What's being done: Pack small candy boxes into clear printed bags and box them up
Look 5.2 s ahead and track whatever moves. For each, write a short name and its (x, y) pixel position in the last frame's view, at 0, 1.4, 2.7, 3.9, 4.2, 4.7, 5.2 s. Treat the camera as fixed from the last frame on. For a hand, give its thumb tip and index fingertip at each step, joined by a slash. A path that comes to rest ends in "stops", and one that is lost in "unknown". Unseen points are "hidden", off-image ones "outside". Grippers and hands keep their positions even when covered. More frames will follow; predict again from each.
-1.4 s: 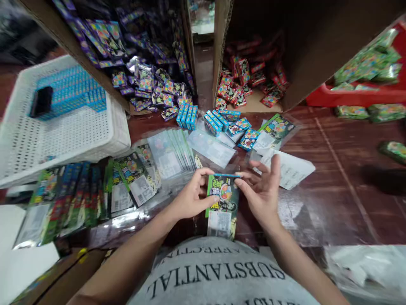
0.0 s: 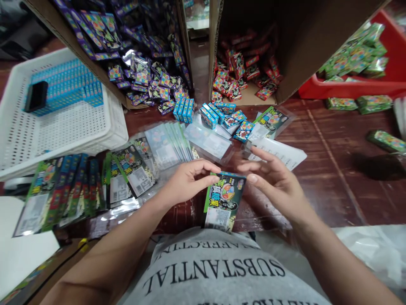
clear printed candy bag: (223, 202) (55, 187) (26, 192) (26, 192) hidden hidden hidden
clear printed candy bag: hidden hidden (198, 172) (202, 165) (202, 165) (202, 165) (214, 176)
small blue candy box: hidden hidden hidden (220, 113) (260, 175) (267, 201) (238, 181)
small purple candy box: hidden hidden hidden (145, 109) (225, 176) (241, 185) (245, 184)
left hand: (219, 180)/(221, 174) (57, 184)/(32, 167) (203, 162)/(204, 158) (136, 114)/(139, 103) (219, 162)/(234, 167) (243, 196)/(249, 165) (218, 177)/(223, 147)
right hand: (249, 177)/(250, 150) (149, 199)/(145, 196) (220, 155)/(223, 136) (221, 124)/(210, 99) (269, 162)/(261, 183) (286, 208)/(268, 190) (242, 181)/(245, 167)

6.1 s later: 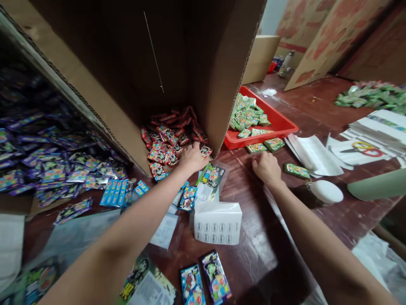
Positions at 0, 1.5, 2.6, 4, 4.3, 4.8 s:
clear printed candy bag: (145, 286) (145, 286) (135, 291) outside outside outside
small blue candy box: (192, 286) (219, 293) (196, 304) (196, 304) (196, 304) outside
small purple candy box: (216, 276) (227, 286) (219, 288) (219, 288) (219, 294) (214, 304)
small red candy box: (205, 152) (255, 299) (244, 274) (241, 276) hidden hidden
small green candy box: (256, 148) (256, 148) (256, 148) (262, 275) (258, 264) (258, 264)
left hand: (207, 160)/(197, 145) outside/(228, 264) outside/(190, 267) outside/(158, 291) outside/(155, 293) outside
right hand: (254, 159)/(258, 157) outside/(252, 259) (251, 300)/(256, 271) (272, 280)/(275, 276) outside/(205, 273) outside

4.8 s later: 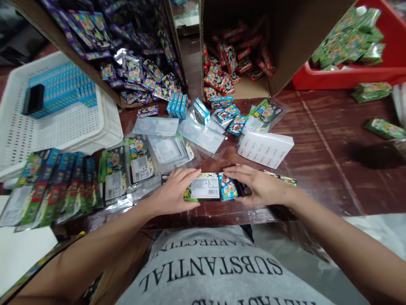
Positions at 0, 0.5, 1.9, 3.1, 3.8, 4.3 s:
clear printed candy bag: (195, 186) (205, 185) (218, 183) (221, 182) (217, 178) (213, 170)
small green candy box: (285, 180) hidden (269, 197) (246, 185) (257, 186) (258, 215)
left hand: (197, 202)/(203, 171) (205, 201)/(210, 172) (216, 200)/(226, 171) (221, 199)/(231, 169) (215, 194)/(223, 163) (213, 186)/(212, 155)
right hand: (234, 199)/(220, 175) (249, 198)/(238, 176) (260, 210)/(253, 186) (257, 197)/(249, 172) (268, 203)/(264, 172) (276, 242)/(264, 200)

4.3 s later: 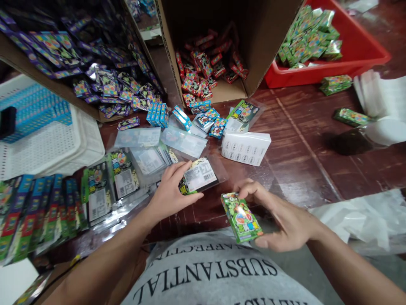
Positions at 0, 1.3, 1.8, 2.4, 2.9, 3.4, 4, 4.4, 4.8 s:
clear printed candy bag: (195, 177) (214, 192) (213, 194) (214, 192) (216, 193) (214, 188) stops
small green candy box: (241, 217) (218, 155) hidden hidden hidden hidden hidden hidden hidden
white sticker sheet: (245, 148) (245, 148) (245, 148) (245, 148) (245, 148) (242, 143) (248, 141) (252, 141) (253, 141)
left hand: (198, 193)/(193, 163) (211, 180)/(200, 152) (204, 165)/(207, 160) (209, 160)/(208, 159) (214, 162)/(214, 161) (227, 149)/(226, 124) (243, 119)/(237, 125) (245, 124)/(237, 132) (244, 127)/(237, 134)
right hand: (255, 244)/(241, 203) (227, 174)/(227, 156) (226, 171)/(232, 156) (227, 165)/(225, 153) (228, 160)/(226, 166) (252, 143)/(254, 140) (268, 125)/(266, 132) (280, 128)/(276, 129) (272, 127)/(271, 112)

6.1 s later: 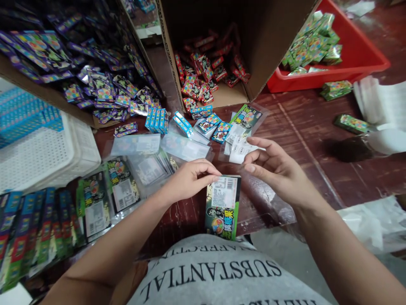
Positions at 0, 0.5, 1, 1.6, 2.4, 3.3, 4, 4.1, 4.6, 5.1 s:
clear printed candy bag: (222, 207) (223, 210) (207, 179) (214, 203) (211, 210) (213, 212) (215, 214) (214, 215) (207, 220) (203, 223)
left hand: (219, 178)/(222, 180) (219, 179)/(219, 180) (190, 163)/(184, 146) (199, 191)/(194, 174) (199, 180)/(200, 182) (209, 178)/(208, 179) (213, 187)/(212, 185) (211, 188)/(211, 185) (203, 192)/(204, 188) (198, 197)/(200, 192)
right hand: (247, 167)/(248, 141) (228, 180)/(229, 152) (257, 183)/(282, 152) (228, 184)/(245, 154) (223, 187)/(239, 160) (224, 178)/(235, 150) (218, 186)/(218, 185) (218, 185)/(217, 178) (210, 191)/(211, 189) (204, 198)/(203, 189)

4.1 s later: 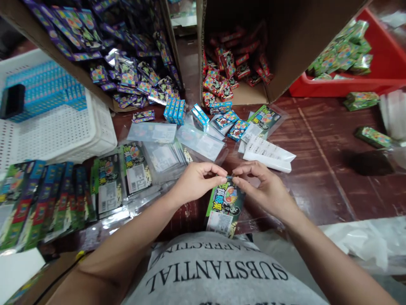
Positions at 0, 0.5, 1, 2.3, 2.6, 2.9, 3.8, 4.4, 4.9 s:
clear printed candy bag: (224, 208) (214, 214) (209, 218) outside hidden hidden hidden hidden hidden
stack of filled candy bags: (46, 202) (46, 202) (46, 202) (71, 207) (67, 214) (148, 218) (166, 212) outside (12, 236)
left hand: (226, 180)/(226, 178) (217, 183)/(217, 181) (212, 188)/(213, 184) (10, 225)/(13, 195) outside/(18, 205) (11, 285)/(59, 215) (136, 267)/(65, 242) outside/(5, 301) outside/(28, 294)
right hand: (234, 179)/(232, 172) (226, 183)/(227, 181) (218, 189)/(218, 180) (66, 193)/outside (19, 206)/outside (145, 220)/(101, 208) (171, 224)/(130, 211) outside outside

